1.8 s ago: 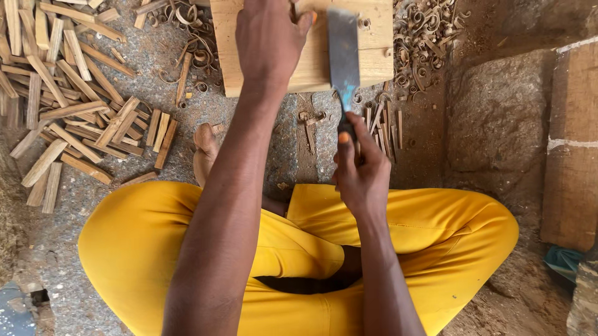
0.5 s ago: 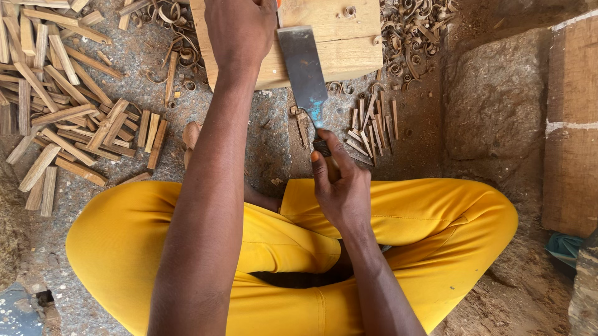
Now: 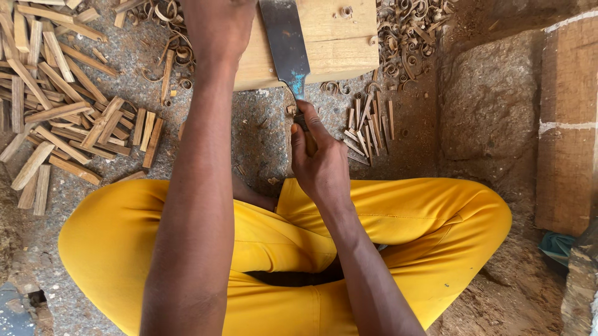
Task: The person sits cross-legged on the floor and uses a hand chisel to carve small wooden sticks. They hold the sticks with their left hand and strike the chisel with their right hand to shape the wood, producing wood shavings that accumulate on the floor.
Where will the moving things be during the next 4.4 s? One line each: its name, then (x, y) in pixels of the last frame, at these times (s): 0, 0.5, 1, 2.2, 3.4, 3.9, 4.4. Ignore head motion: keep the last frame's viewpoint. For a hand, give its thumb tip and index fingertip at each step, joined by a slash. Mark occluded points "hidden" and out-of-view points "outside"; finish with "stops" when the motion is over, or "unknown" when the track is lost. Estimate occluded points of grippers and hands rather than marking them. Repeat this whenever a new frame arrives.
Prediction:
wide-bladed chisel with blue paint: (296, 82) (292, 66) (291, 54) (286, 60) (287, 63) (330, 95) (327, 100)
left hand: outside (279, 14)/outside (264, 15)/(243, 13) outside/(243, 11) outside/(241, 16) (279, 15)/(258, 13) (278, 7)/outside
right hand: (299, 129)/(301, 105) (292, 112)/(296, 90) (293, 95)/(297, 70) (288, 106)/(292, 79) (288, 110)/(292, 85) (331, 140)/(338, 117) (322, 142)/(332, 117)

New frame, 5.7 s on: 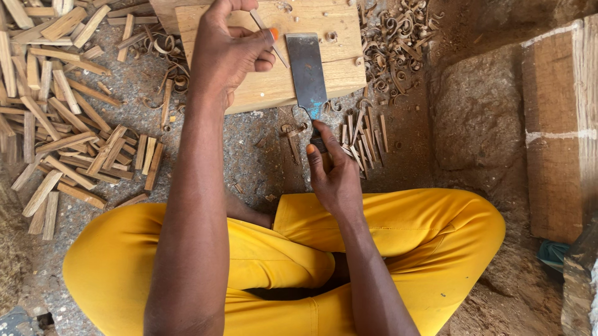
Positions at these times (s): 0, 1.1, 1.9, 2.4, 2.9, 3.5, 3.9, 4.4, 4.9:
thin tapered wooden stick: (268, 37) (345, 139) stops
short flat wooden stick: hidden hidden hidden hidden hidden (35, 12) outside (215, 17) (265, 11)
left hand: (272, 33)/(255, 5) (346, 59)/(345, 47) (51, 72)/(53, 71) (51, 58)/(53, 46) (58, 62)/(38, 30) (23, 33)/(24, 20) outside (225, 40)/(227, 33) (251, 34)/(254, 27)

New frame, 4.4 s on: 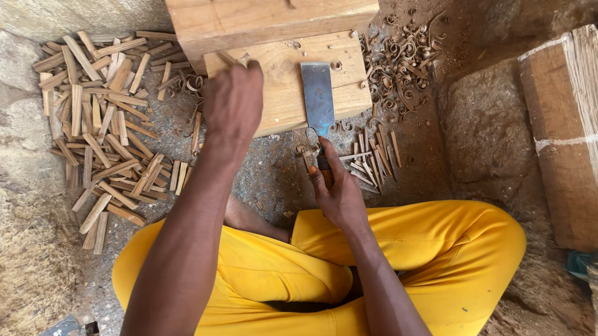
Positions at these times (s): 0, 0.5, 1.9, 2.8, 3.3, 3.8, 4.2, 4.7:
wide-bladed chisel with blue paint: (321, 127) (323, 126) (319, 141) (303, 141) (303, 140) (302, 138) (303, 138) (303, 133)
short flat wooden stick: (230, 60) (272, 50) (275, 55) (274, 55) (273, 54) (273, 53) (273, 51) (272, 63)
left hand: (239, 78)/(241, 71) (261, 70)/(263, 64) (263, 83)/(273, 61) (263, 89)/(274, 59) (262, 91)/(274, 57) (261, 92)/(274, 58) (262, 90)/(273, 56) (291, 135)/(287, 108)
right hand: (312, 171)/(325, 139) (312, 169)/(325, 137) (314, 186)/(325, 154) (305, 184)/(311, 157) (306, 182)/(311, 156) (306, 183)/(311, 155) (308, 181)/(310, 155) (305, 191)/(305, 162)

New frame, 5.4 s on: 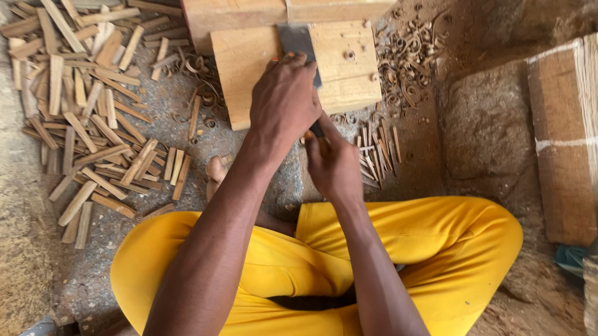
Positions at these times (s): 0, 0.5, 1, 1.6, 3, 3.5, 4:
wide-bladed chisel with blue paint: (312, 105) (330, 129) (324, 125) (331, 116) (338, 128) (323, 132) (316, 130)
left hand: (304, 89)/(308, 63) (258, 44)/(282, 13) (277, 38)/(277, 17) (292, 74)/(301, 50) (282, 62)/(287, 42) (270, 69)/(286, 46) (274, 74)/(286, 49)
right hand: (312, 136)/(318, 113) (329, 170)/(337, 147) (323, 168)/(329, 143) (333, 155)/(338, 132) (334, 173)/(342, 144) (324, 176)/(330, 148) (320, 176)/(324, 147)

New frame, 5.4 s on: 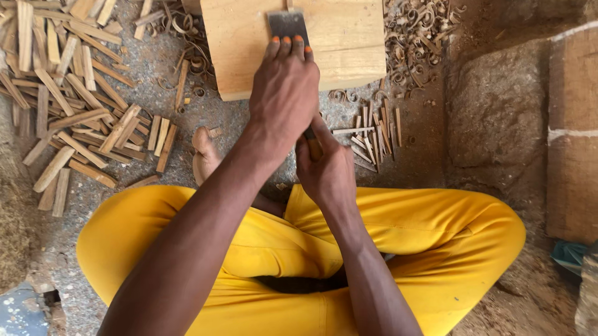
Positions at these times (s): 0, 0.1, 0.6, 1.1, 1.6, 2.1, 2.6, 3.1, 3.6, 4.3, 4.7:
wide-bladed chisel with blue paint: (301, 95) (298, 82) (331, 81) (334, 103) (326, 106) (329, 105) (322, 114) (316, 112) (313, 113) stops
short flat wooden stick: (290, 5) (290, 5) (290, 5) (284, 14) (285, 9) (282, 11) (283, 14) (284, 12) (283, 9) (283, 10) (281, 14)
left hand: (298, 73)/(300, 49) (297, 58)/(296, 34) (259, 38)/(267, 22) (290, 57)/(289, 29) (284, 51)/(284, 28) (265, 37)/(277, 23) (276, 37)/(282, 18) (268, 45)/(284, 21) (275, 49)/(284, 22) (273, 50)/(283, 24) (302, 81)/(306, 75)
right hand: (304, 141)/(313, 112) (301, 124)/(308, 98) (320, 127)/(329, 97) (330, 148)/(340, 123) (320, 153)/(331, 122) (322, 153)/(333, 121) (318, 160)/(326, 132) (317, 159)/(324, 131) stops

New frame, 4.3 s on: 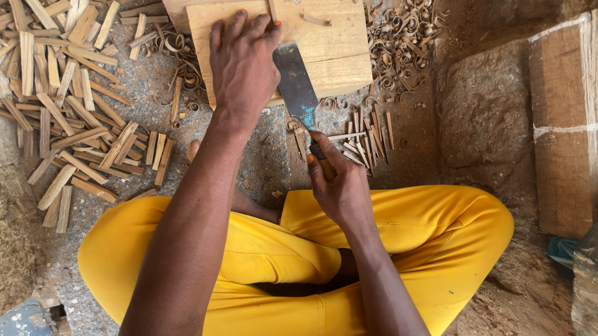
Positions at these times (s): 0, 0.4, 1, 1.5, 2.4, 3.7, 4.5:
wide-bladed chisel with blue paint: (306, 114) (304, 116) (292, 77) (324, 89) (321, 108) (311, 123) (305, 125)
left hand: (265, 57)/(274, 30) (295, 86)/(299, 80) (298, 67)/(303, 56) (269, 39)/(275, 31) (271, 41)/(269, 38) (262, 67)/(273, 41) (262, 64)/(273, 42)
right hand: (310, 160)/(315, 132) (309, 160)/(314, 136) (294, 122)/(294, 112) (326, 135)/(332, 113) (323, 154)/(329, 128) (315, 170)/(318, 143) (309, 169)/(312, 142)

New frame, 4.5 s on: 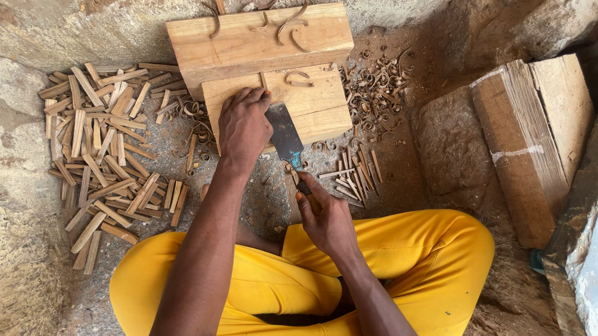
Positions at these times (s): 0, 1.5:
wide-bladed chisel with blue paint: (294, 159) (293, 124)
right hand: (300, 195)/(302, 172) (295, 157)/(298, 135)

